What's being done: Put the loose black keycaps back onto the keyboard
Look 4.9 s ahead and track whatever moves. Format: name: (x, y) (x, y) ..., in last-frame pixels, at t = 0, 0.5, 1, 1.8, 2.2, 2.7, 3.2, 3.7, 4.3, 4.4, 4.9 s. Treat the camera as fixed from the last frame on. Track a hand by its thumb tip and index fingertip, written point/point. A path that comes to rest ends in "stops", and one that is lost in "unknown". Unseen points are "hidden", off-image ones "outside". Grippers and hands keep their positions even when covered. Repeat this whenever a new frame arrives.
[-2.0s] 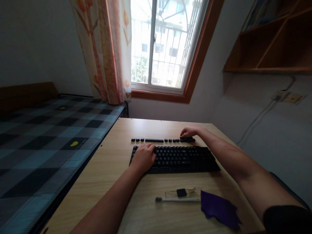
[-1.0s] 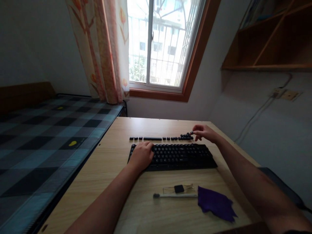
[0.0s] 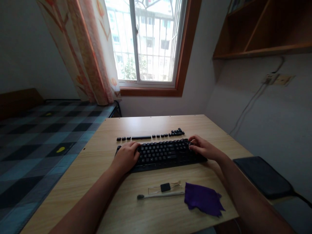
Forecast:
black keycap: (190, 144) (187, 149) (185, 153) (184, 154) (183, 155) (182, 153) hidden hidden hidden hidden hidden
black keycap: hidden hidden hidden hidden hidden hidden hidden hidden (171, 132) (170, 129) (191, 140)
right hand: (190, 147)/(188, 144) (187, 154)/(187, 150) (186, 157)/(184, 154) (185, 158)/(184, 156) (183, 158)/(183, 158) (183, 156)/(180, 154) (182, 151)/(182, 153) (173, 131)/(171, 130) (170, 134)/(168, 133) (170, 132)/(168, 131) (191, 144)/(191, 140)

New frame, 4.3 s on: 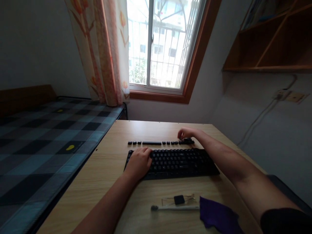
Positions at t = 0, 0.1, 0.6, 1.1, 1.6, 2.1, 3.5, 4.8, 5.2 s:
black keycap: (181, 139) (180, 136) (205, 150) (206, 161) (204, 164) (203, 163) hidden hidden hidden
black keycap: hidden hidden hidden hidden hidden hidden (185, 138) (209, 143) (217, 148)
right hand: (180, 141)/(178, 139) (180, 139)/(178, 138) (205, 154)/(204, 150) (209, 162)/(205, 162) (208, 166)/(204, 164) (208, 164)/(203, 164) (185, 139)/(183, 138) (211, 143)/(208, 140) (218, 152)/(216, 149)

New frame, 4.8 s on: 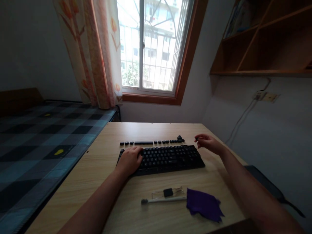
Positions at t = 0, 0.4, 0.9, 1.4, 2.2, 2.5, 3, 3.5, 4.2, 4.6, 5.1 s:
black keycap: (196, 140) (203, 145) (199, 151) (198, 154) (194, 159) (194, 158) (194, 158) hidden hidden hidden hidden
black keycap: hidden hidden hidden hidden hidden hidden hidden hidden hidden (179, 138) (181, 127)
right hand: (198, 140)/(195, 138) (204, 148)/(202, 145) (198, 154)/(198, 155) (198, 158)/(198, 155) (196, 161)/(193, 160) (196, 161)/(194, 158) (195, 160)/(194, 160) (195, 161)/(199, 166) (179, 136)/(179, 135) (178, 141)/(178, 139) (180, 129)/(180, 127)

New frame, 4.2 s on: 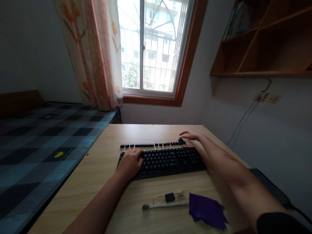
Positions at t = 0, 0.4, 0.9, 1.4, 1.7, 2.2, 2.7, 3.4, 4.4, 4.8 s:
black keycap: hidden (180, 140) (182, 129) (200, 128) (210, 138) (212, 138) (210, 139) (201, 156) (198, 155) hidden
right hand: (181, 138)/(180, 137) (180, 143)/(179, 141) (181, 130)/(181, 129) (201, 129)/(201, 128) (211, 138)/(211, 138) (212, 137)/(212, 139) (211, 138)/(210, 140) (203, 160)/(200, 157) (199, 158)/(202, 155) (200, 160)/(204, 155)

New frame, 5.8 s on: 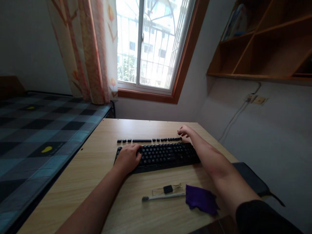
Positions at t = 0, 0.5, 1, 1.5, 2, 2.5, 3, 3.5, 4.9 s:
long black keycap: (179, 133) (202, 153) (199, 155) (197, 157) (196, 158) (197, 157) hidden hidden hidden
black keycap: (119, 141) (119, 141) (119, 141) (119, 141) (119, 141) (119, 141) (119, 141) (113, 142) (114, 173)
left hand: (139, 152)/(142, 149) (140, 152)/(142, 148) (140, 152)/(142, 147) (140, 152)/(142, 147) (140, 152)/(142, 147) (139, 152)/(142, 148) (138, 151)/(142, 147) (114, 143)/(115, 140) (114, 174)/(116, 172)
right hand: (177, 133)/(180, 132) (200, 153)/(204, 152) (198, 156)/(200, 157) (197, 157)/(197, 159) (199, 163)/(195, 159) (202, 161)/(197, 157) (199, 141)/(195, 139) (199, 140)/(202, 138) (198, 141)/(199, 138)

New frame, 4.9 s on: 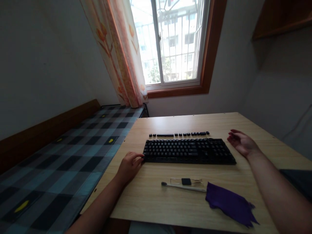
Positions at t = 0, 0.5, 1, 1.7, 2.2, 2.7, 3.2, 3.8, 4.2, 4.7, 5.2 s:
black keycap: (151, 135) (151, 135) (151, 135) (151, 135) (151, 135) (149, 134) (148, 154) (149, 156) stops
left hand: (141, 159)/(143, 157) (142, 159)/(144, 156) (142, 159)/(144, 157) (140, 148)/(142, 148) (150, 134)/(149, 133) (149, 135)/(149, 135) (146, 157)/(148, 155) (146, 158)/(149, 158) (145, 159)/(149, 160) (144, 151)/(148, 152) (153, 134)/(154, 132)

